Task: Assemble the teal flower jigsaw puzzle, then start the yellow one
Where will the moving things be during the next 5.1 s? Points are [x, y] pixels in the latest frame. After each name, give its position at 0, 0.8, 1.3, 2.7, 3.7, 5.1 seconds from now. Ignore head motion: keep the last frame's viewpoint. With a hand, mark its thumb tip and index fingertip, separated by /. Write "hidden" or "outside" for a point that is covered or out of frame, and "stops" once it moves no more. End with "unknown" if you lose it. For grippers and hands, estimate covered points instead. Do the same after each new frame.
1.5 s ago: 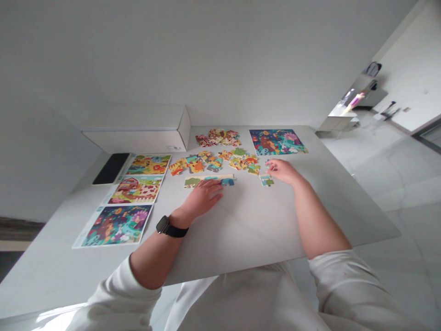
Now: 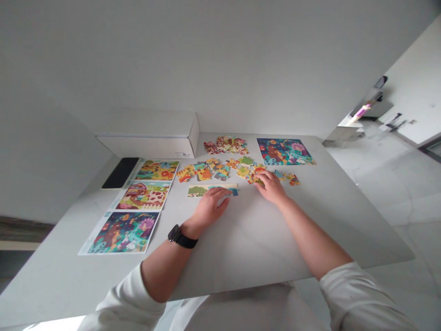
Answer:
left hand: [228, 198]/[233, 194] [228, 199]/[233, 193] [212, 189]/[211, 177] [236, 177]/[233, 166] [218, 184]/[218, 178] [219, 182]/[219, 173]

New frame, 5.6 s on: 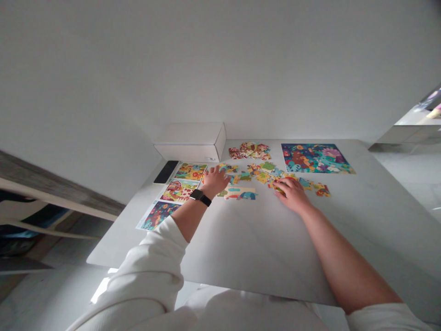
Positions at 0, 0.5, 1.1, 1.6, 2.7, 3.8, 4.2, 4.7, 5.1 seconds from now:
orange and yellow puzzle piece: hidden hidden hidden hidden [267, 179] [274, 183] [277, 184] [280, 191] [282, 198]
bunch of yellow animal puzzle pieces: [222, 173] [222, 172] [232, 172] [227, 173] stops
left hand: [230, 177]/[226, 171] [231, 179]/[226, 170] [246, 181]/[246, 172] [233, 180]/[230, 171] [264, 185]/[264, 175] [275, 179]/[275, 174] [281, 187]/[282, 181] [285, 216]/[287, 203] [285, 215]/[288, 204]
right hand: [276, 192]/[272, 184] [276, 191]/[272, 184] [277, 191]/[273, 184] [277, 191]/[273, 183] [281, 186]/[279, 183] [278, 186]/[277, 182] [305, 184]/[301, 176] [314, 184]/[314, 181] [317, 184]/[316, 181]

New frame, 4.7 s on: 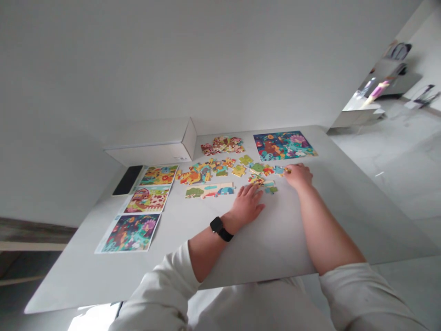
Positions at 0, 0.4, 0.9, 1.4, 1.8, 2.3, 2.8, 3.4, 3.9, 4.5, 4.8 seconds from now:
orange and yellow puzzle piece: [256, 183] [258, 189] [261, 194] [262, 199] [263, 200] [263, 200] [279, 211] [285, 198] [288, 196] hidden hidden
left hand: [263, 206]/[263, 193] [263, 206]/[264, 194] [264, 206]/[266, 202] [265, 207]/[267, 207] [250, 196]/[258, 185] [264, 209]/[270, 208] [267, 221]/[281, 221] [277, 224]/[287, 215] [268, 203]/[269, 191] [271, 208]/[272, 196] [271, 208]/[272, 195]
right hand: [286, 171]/[285, 168] [288, 171]/[287, 168] [288, 171]/[287, 168] [286, 169]/[282, 164] [279, 170]/[273, 167] [301, 170]/[294, 162] [295, 172]/[287, 163] [289, 173]/[280, 164] [288, 196]/[289, 192] [268, 176]/[265, 171] [273, 175]/[270, 171]

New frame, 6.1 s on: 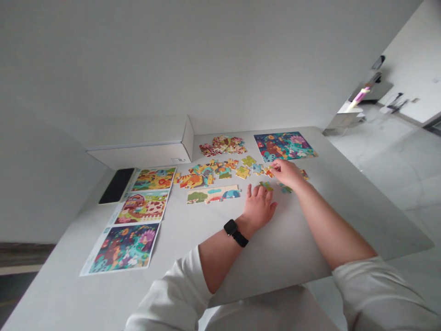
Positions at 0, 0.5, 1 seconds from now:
yellow puzzle piece with green foliage: [249, 161] [247, 160] [258, 157]
left hand: [276, 203]/[272, 194] [288, 220]/[279, 223] [289, 218]/[286, 218]
right hand: [271, 169]/[269, 168] [248, 168]/[250, 160] [266, 157]/[262, 157]

